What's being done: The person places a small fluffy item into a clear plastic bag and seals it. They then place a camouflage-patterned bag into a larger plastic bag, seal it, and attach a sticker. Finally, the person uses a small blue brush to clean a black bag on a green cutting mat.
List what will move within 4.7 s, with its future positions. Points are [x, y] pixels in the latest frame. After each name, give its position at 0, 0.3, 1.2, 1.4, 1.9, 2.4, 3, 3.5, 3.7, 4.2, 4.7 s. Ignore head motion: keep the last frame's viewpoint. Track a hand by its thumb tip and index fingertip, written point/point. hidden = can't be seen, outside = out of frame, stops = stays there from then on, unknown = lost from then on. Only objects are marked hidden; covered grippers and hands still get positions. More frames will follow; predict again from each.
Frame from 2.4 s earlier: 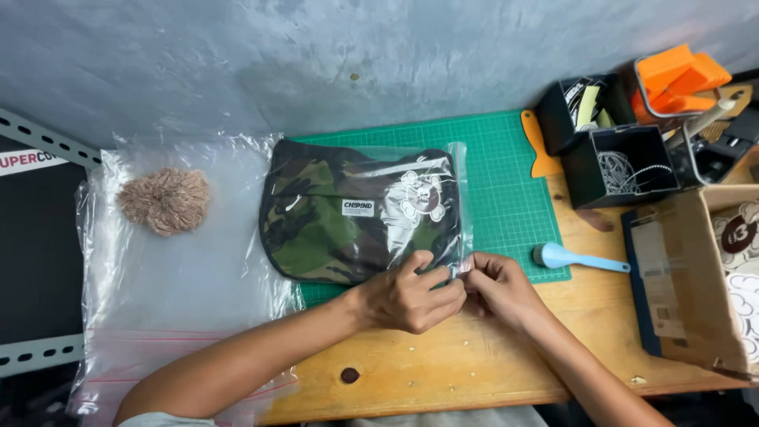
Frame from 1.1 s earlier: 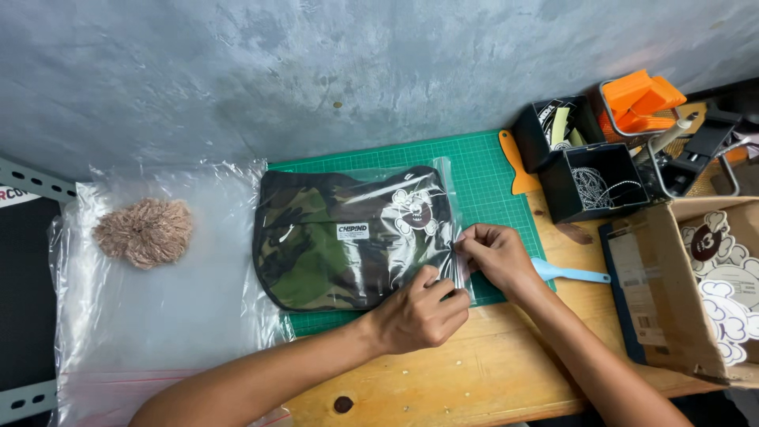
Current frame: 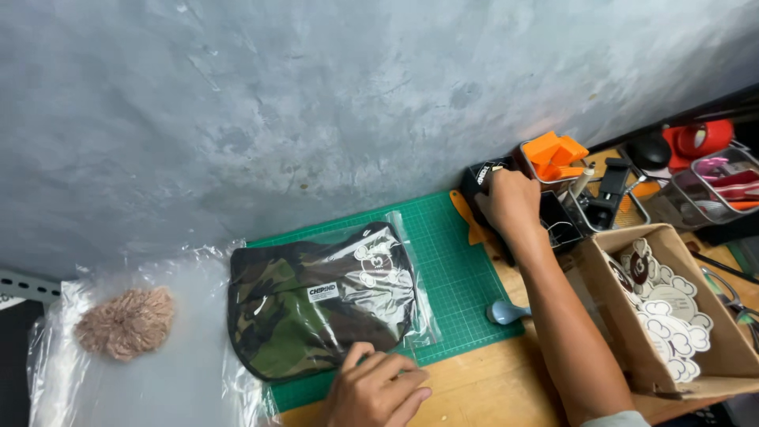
black box of stickers: [486, 184] [467, 171] [351, 310] [349, 309] [339, 309] [276, 296] [269, 294] [275, 293] [277, 294] [307, 301] [460, 181]
black-and-white logo stickers: hidden hidden hidden hidden hidden [360, 249] [321, 338] [321, 332] [330, 317] stops
left hand: [429, 385]/[425, 381] [390, 387]/[369, 397] [361, 332]/[319, 290] [361, 329]/[315, 291] [355, 331]/[308, 289] [311, 315]/[229, 288] [311, 312]/[218, 293] [313, 312]/[222, 292] [310, 308]/[228, 292] [338, 325]/[272, 290] [356, 317]/[328, 290]
right hand: [483, 198]/[490, 199] [469, 195]/[476, 194] [374, 308]/[374, 304] [369, 307]/[372, 302] [360, 290]/[359, 288] [377, 258]/[378, 255] [361, 264]/[347, 265] [367, 296]/[362, 288] [379, 277]/[375, 278] [332, 371]/[319, 315] [457, 199]/[473, 198]

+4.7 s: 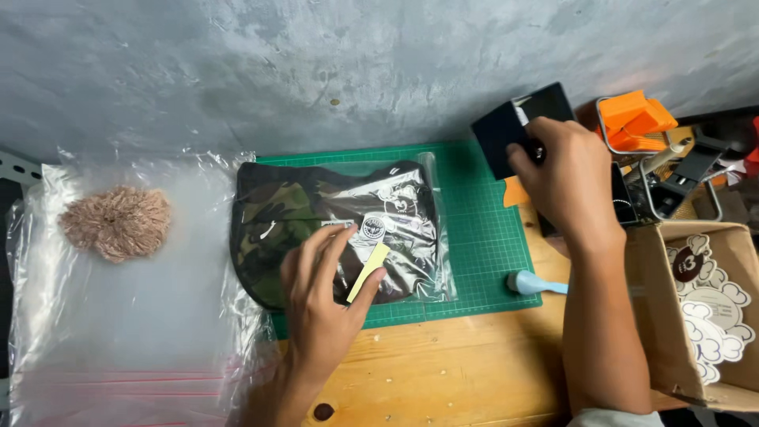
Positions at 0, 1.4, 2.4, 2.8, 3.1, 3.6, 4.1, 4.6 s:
black box of stickers: [524, 128] [552, 144] stops
black-and-white logo stickers: [370, 255] [379, 242] [445, 208] [475, 203] [463, 202] [471, 201] [460, 205] [455, 215]
left hand: [380, 266]/[354, 231] [356, 261]/[344, 266] [388, 276]/[373, 249] [396, 279]/[385, 256] stops
right hand: [515, 150]/[535, 153] [410, 225]/[406, 225] [463, 197]/[466, 184] [482, 197]/[485, 183] [468, 200]/[475, 189] [483, 196]/[489, 185] [464, 203]/[467, 194] [459, 212]/[461, 211]

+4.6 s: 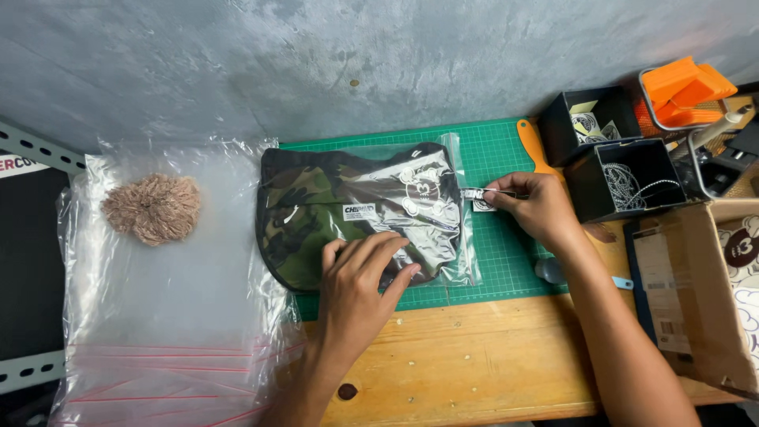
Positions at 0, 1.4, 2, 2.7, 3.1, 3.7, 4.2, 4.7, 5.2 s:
black-and-white logo stickers: [479, 197] [470, 199] [466, 187] [467, 193] [461, 190] [449, 204] [442, 210] [442, 209] [433, 211]
right hand: [485, 196]/[487, 195] [482, 199]/[480, 189] [471, 197]/[473, 174] [483, 197]/[478, 182] [468, 198]/[471, 186] [469, 203]/[465, 183] [464, 210]/[460, 183] [467, 211]/[467, 182] [480, 206]/[472, 172]

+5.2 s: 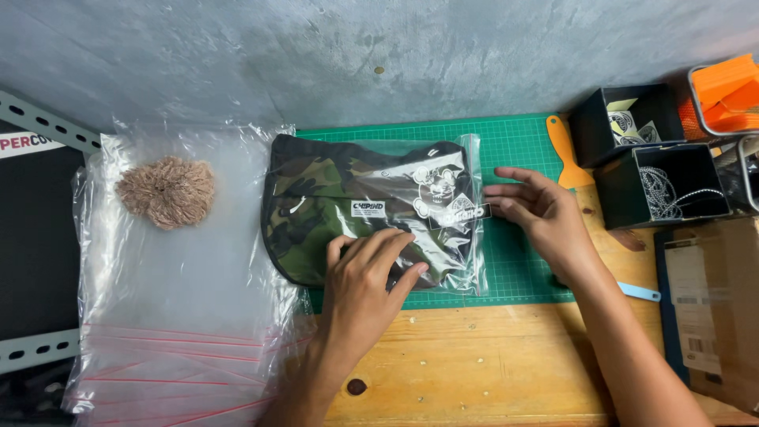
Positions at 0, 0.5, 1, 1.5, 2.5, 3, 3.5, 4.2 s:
camouflage pouch in clear zip bag: [370, 213] [366, 215] [362, 220] [363, 220] [374, 229] [377, 242] [376, 252] [381, 254]
black-and-white logo stickers: [463, 215] [444, 227] [426, 244] [445, 256] stops
left hand: [424, 266]/[411, 239] [422, 264]/[411, 238] [419, 264]/[413, 241] [455, 312]/[467, 289] [491, 312]/[470, 328] [495, 320]/[477, 339] [486, 315]/[484, 332] [489, 311]/[480, 320]
right hand: [503, 206]/[497, 170] [499, 226]/[492, 177] [482, 230]/[471, 188] [461, 255]/[478, 268] [481, 203]/[492, 214] [480, 197]/[491, 210] [479, 191]/[485, 211] [480, 204]/[494, 226]

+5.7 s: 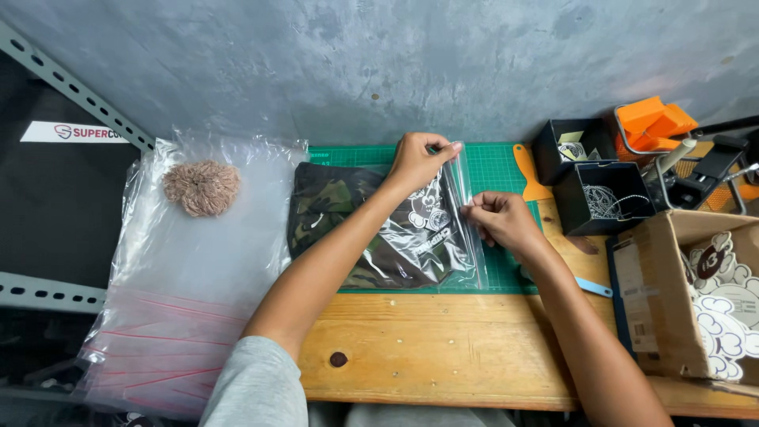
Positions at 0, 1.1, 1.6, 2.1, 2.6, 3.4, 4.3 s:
left hand: [459, 145]/[458, 154] [453, 136]/[461, 131] [407, 239]/[412, 195] [409, 235]/[412, 194] [413, 239]/[411, 196] [413, 239]/[411, 194] [410, 232]/[410, 191]
right hand: [467, 213]/[468, 216] [510, 192]/[510, 211] [402, 240]/[413, 197] stops

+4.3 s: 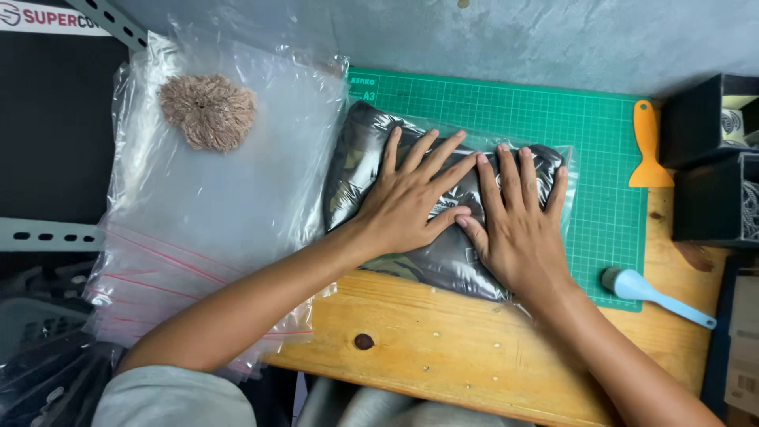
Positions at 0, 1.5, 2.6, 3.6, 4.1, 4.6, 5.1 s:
camouflage pouch in clear zip bag: [446, 206] [455, 205] [475, 191] outside outside outside outside
left hand: [469, 210]/[479, 155] [430, 211]/[438, 139] [386, 165]/[328, 90] outside outside outside [252, 306]/[268, 303]
right hand: [457, 218]/[479, 157] [450, 221]/[459, 155] [565, 177]/[613, 141] [126, 243]/[106, 205] outside [28, 423]/outside [404, 291]/[398, 219]

